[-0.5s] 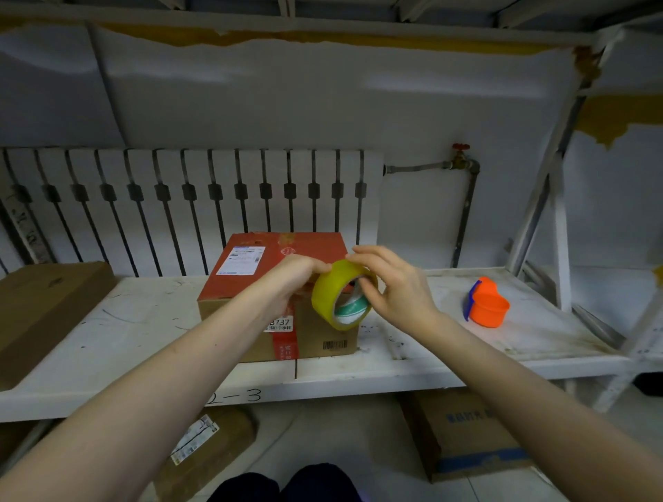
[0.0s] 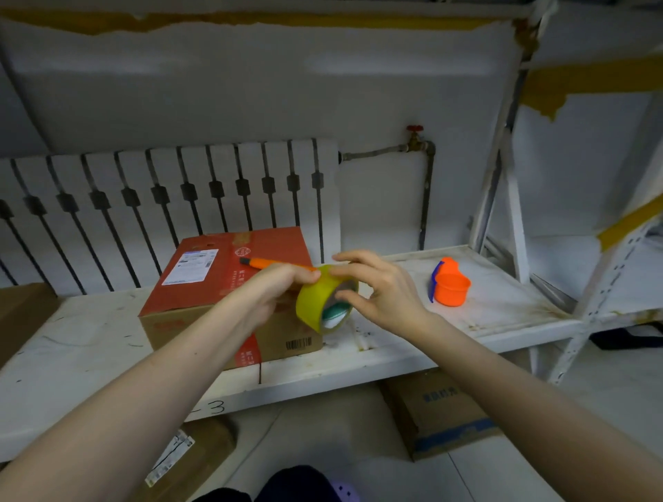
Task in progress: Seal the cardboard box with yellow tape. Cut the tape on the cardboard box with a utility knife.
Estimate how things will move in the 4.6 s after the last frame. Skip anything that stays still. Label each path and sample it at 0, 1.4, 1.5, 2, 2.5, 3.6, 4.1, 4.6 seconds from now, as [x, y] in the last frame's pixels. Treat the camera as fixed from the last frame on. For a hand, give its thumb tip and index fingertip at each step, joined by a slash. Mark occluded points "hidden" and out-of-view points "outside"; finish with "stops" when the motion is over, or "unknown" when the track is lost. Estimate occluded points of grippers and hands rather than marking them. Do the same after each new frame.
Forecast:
yellow tape roll: [325, 299] [387, 302] stops
orange utility knife: [280, 266] [285, 266] [285, 265] [275, 263] [255, 272] [236, 291] [234, 282] [229, 289]
left hand: [324, 275]/[324, 280] [310, 265]/[315, 264] [306, 263]/[311, 259] [254, 262]/[262, 260] [228, 246]/[261, 261] [213, 259]/[245, 264] [212, 249]/[242, 253] [208, 259]/[238, 261]
right hand: [338, 290]/[330, 263] [401, 294]/[408, 303] [392, 282]/[400, 280] [285, 271]/[293, 259] [267, 263]/[247, 279] [228, 286]/[217, 302] [230, 272]/[219, 307] [227, 294]/[217, 308]

